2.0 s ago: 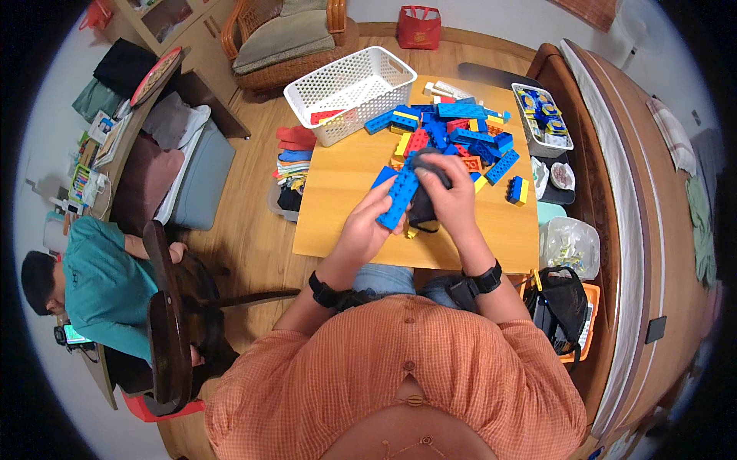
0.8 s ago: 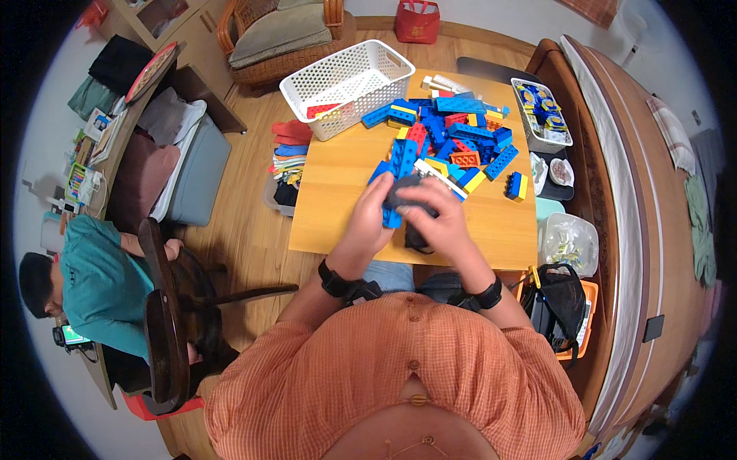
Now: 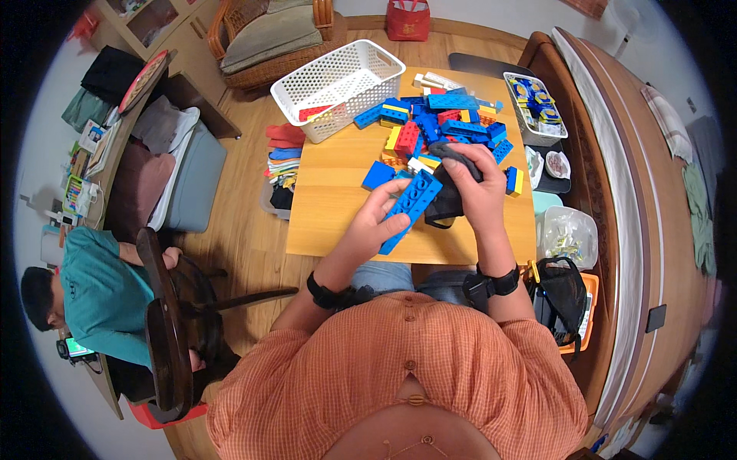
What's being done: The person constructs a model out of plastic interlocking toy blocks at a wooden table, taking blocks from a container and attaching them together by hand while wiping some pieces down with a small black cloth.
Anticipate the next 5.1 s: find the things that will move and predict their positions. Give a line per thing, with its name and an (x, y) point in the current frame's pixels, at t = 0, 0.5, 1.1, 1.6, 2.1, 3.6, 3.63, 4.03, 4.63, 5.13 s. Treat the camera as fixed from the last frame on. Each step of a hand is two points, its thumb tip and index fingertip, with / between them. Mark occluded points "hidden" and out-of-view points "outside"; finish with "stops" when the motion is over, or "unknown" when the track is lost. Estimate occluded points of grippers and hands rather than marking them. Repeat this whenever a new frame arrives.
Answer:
small black cloth: (449, 184) (421, 210) (417, 193) (412, 227) (386, 230) (451, 248) stops
long blue block: (409, 210) (392, 190) (396, 192) (380, 173) (361, 172) (322, 100) stops
long blue block: (370, 115) (370, 115) (370, 115) (370, 115) (370, 115) (370, 115) (370, 115) (373, 120) (353, 99) (372, 113)
left hand: (396, 204)/(405, 187) (371, 177)/(398, 172) (375, 175)/(401, 168) (367, 159)/(380, 153) (347, 155)/(368, 151) (363, 97)/(362, 90) (371, 108)/(371, 100) (371, 140)/(363, 128) (352, 116)/(338, 111) (372, 136)/(364, 124)
right hand: (445, 167)/(446, 153) (412, 193)/(413, 177) (410, 184)/(410, 166) (405, 213)/(400, 199) (388, 234)/(380, 223) (454, 236)/(456, 226) (453, 235)/(455, 225) (452, 233)/(455, 223) (452, 229)/(453, 220) (452, 227)/(453, 218)

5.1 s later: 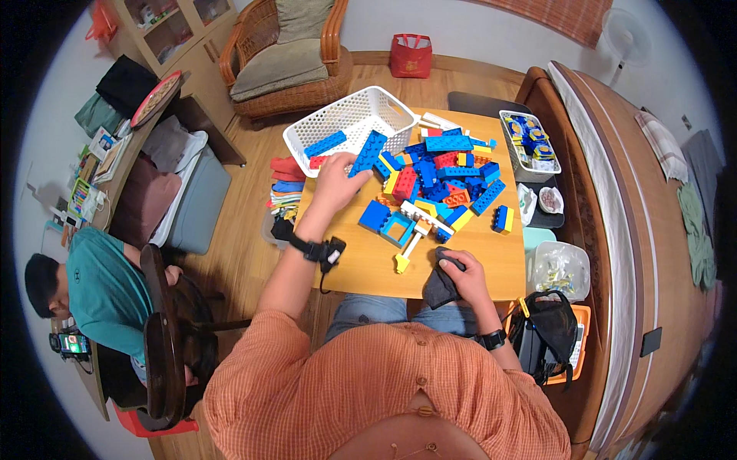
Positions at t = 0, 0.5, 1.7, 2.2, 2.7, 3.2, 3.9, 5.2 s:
small black cloth: (442, 281) (404, 235) (380, 280) (420, 261) (419, 221) (387, 243) (430, 252) (449, 267)
long blue block: (367, 154) (397, 208) (363, 219) (361, 221) (397, 227) (373, 193) (384, 210) (358, 138)
left hand: (367, 176)/(360, 164) (373, 202)/(393, 193) (346, 215)/(377, 215) (350, 214)/(376, 213) (381, 224)/(396, 215) (355, 196)/(377, 196) (371, 203)/(382, 196) (368, 236)/(373, 206)
right hand: (442, 263)/(444, 254) (399, 230)/(399, 215) (376, 288)/(372, 273) (415, 257)/(413, 243) (417, 209)/(419, 197) (389, 254)/(386, 241) (431, 227)/(428, 220) (450, 247)/(447, 242)

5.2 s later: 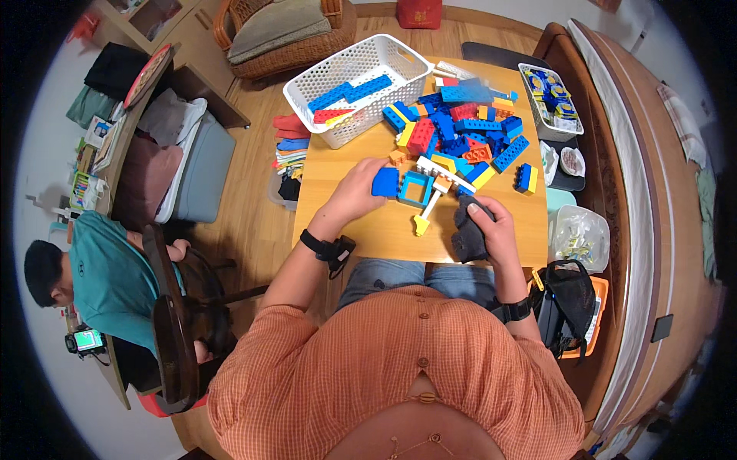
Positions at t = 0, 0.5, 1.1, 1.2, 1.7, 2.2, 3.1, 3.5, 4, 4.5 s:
small black cloth: (470, 230) (405, 218) (424, 207) (429, 212) (418, 213) (440, 211) (461, 213) (436, 225) (423, 214) (458, 229)
dark blue block stack: (386, 182) (389, 180) (391, 193) (393, 194) (401, 199) (410, 204) (417, 193) (411, 209) (401, 210) (378, 162)
left hand: (382, 194)/(387, 161) (386, 199)/(394, 172) (383, 195)/(392, 175) (376, 187)/(396, 175) (384, 180)/(405, 174) (406, 202)/(411, 184) (424, 208)/(419, 175) (415, 219)/(422, 192) (409, 218)/(414, 194) (394, 178)/(383, 148)
right hand: (472, 208)/(468, 203) (398, 209)/(401, 192) (428, 187)/(430, 173) (429, 190)/(431, 175) (412, 208)/(412, 192) (438, 193)/(440, 180) (464, 194)/(466, 181) (429, 218)/(427, 205) (427, 221)/(421, 210) (455, 212)/(456, 201)

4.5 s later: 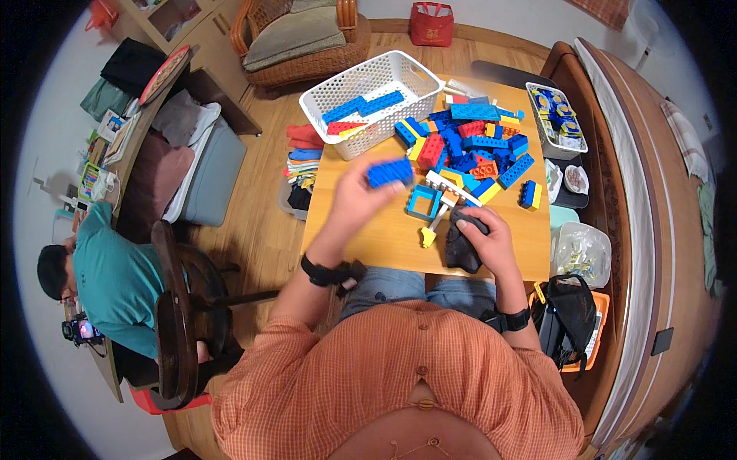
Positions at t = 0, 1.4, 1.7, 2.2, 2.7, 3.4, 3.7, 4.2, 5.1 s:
small black cloth: (463, 242) (471, 220) (449, 219) (452, 219) (450, 220) (443, 224) (441, 228) (459, 220) (452, 209)
dark blue block stack: (389, 174) (352, 117) stops
yellow, red and blue block stack: (428, 152) (427, 169) (418, 202) (419, 198) (417, 197) (412, 202) (408, 192) (426, 199) (424, 183)
left hand: (404, 190)/(395, 161) (423, 182)/(419, 139) (401, 206)/(419, 166) (404, 197)/(421, 170) (386, 183)/(410, 167) (387, 184)/(420, 187) (382, 179)/(413, 178) (404, 197)/(429, 179) (421, 197)/(419, 175)
right hand: (461, 225)/(462, 214) (470, 210)/(474, 193) (452, 192)/(454, 180) (448, 199)/(450, 188) (446, 201)/(446, 188) (443, 204)/(446, 190) (438, 212)/(440, 198) (463, 194)/(460, 185) (444, 211)/(444, 195)

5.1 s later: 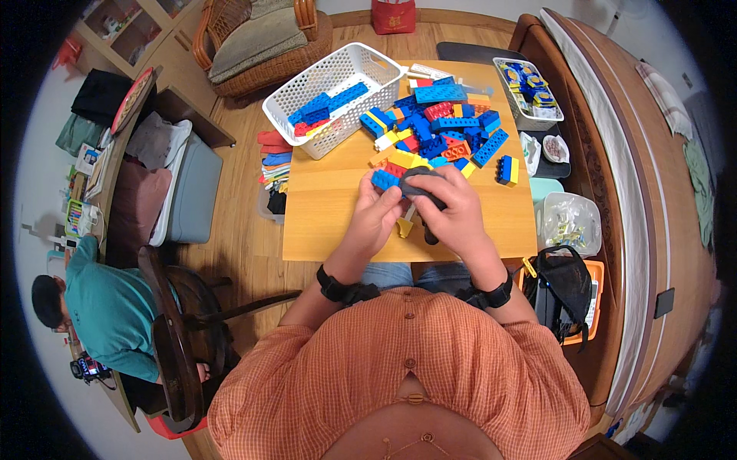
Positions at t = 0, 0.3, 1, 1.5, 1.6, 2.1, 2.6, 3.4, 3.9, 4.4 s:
small black cloth: (424, 195) (417, 210) (428, 200) (432, 210) (424, 221) (415, 215) (424, 205) (438, 209) (441, 220) (437, 224)
yellow, red and blue block stack: (394, 172) (387, 170) (395, 187) (389, 183) (393, 188) (388, 187) (392, 185) (399, 201) (403, 210) (405, 225)
left hand: (391, 187)/(389, 165) (358, 171)/(390, 162) (363, 177)/(397, 170) (353, 174)/(386, 166) (360, 176)/(389, 165) (397, 201)/(390, 168) (397, 198)/(394, 167) (394, 216)/(400, 175) (405, 246)/(408, 176) (397, 232)/(404, 197)
right hand: (416, 198)/(414, 183) (415, 209)/(409, 194) (425, 192)/(425, 175) (423, 203)/(422, 186) (421, 207)/(423, 191) (414, 211)/(410, 194) (421, 204)/(420, 188) (429, 203)/(429, 188) (430, 205)/(429, 189) (428, 202)/(427, 194)

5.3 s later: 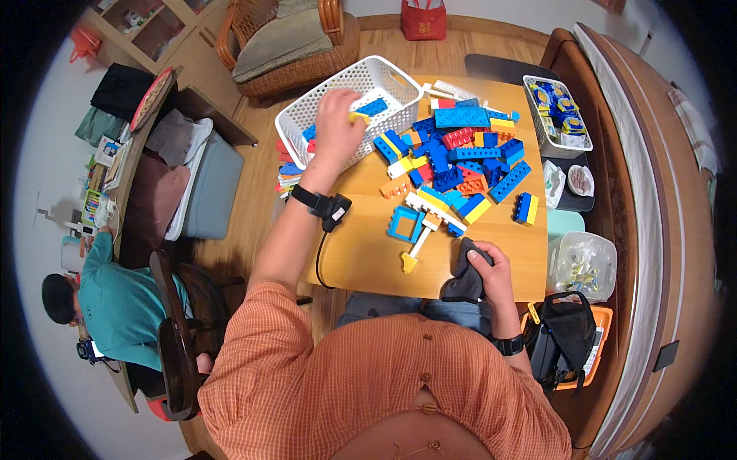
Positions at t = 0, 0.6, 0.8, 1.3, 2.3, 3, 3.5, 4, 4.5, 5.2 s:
small black cloth: (465, 274) (469, 273) (441, 253) (418, 274) (390, 303) (395, 309) (401, 308) (399, 309) (409, 310) (410, 304)
blue block stack with yellow stripe: (390, 146) (399, 153) (403, 198) (386, 247) (351, 290) (370, 297) (367, 287) (380, 295) (391, 283) (375, 280)
left hand: (363, 122)/(368, 96) (383, 164)/(390, 143) (404, 226)/(393, 174) (399, 265)/(380, 226) (360, 313)/(351, 251) (398, 320)/(379, 266) (390, 313)/(373, 255) (398, 310)/(396, 262) (399, 306)/(394, 253) (361, 287)/(383, 243)
right hand: (469, 254)/(469, 246) (472, 250)/(471, 242) (442, 238)/(446, 222) (411, 270)/(414, 255) (394, 288)/(393, 272) (389, 314)/(385, 298) (398, 310)/(393, 296) (400, 308)/(398, 294) (407, 300)/(408, 284) (405, 304)/(404, 290)

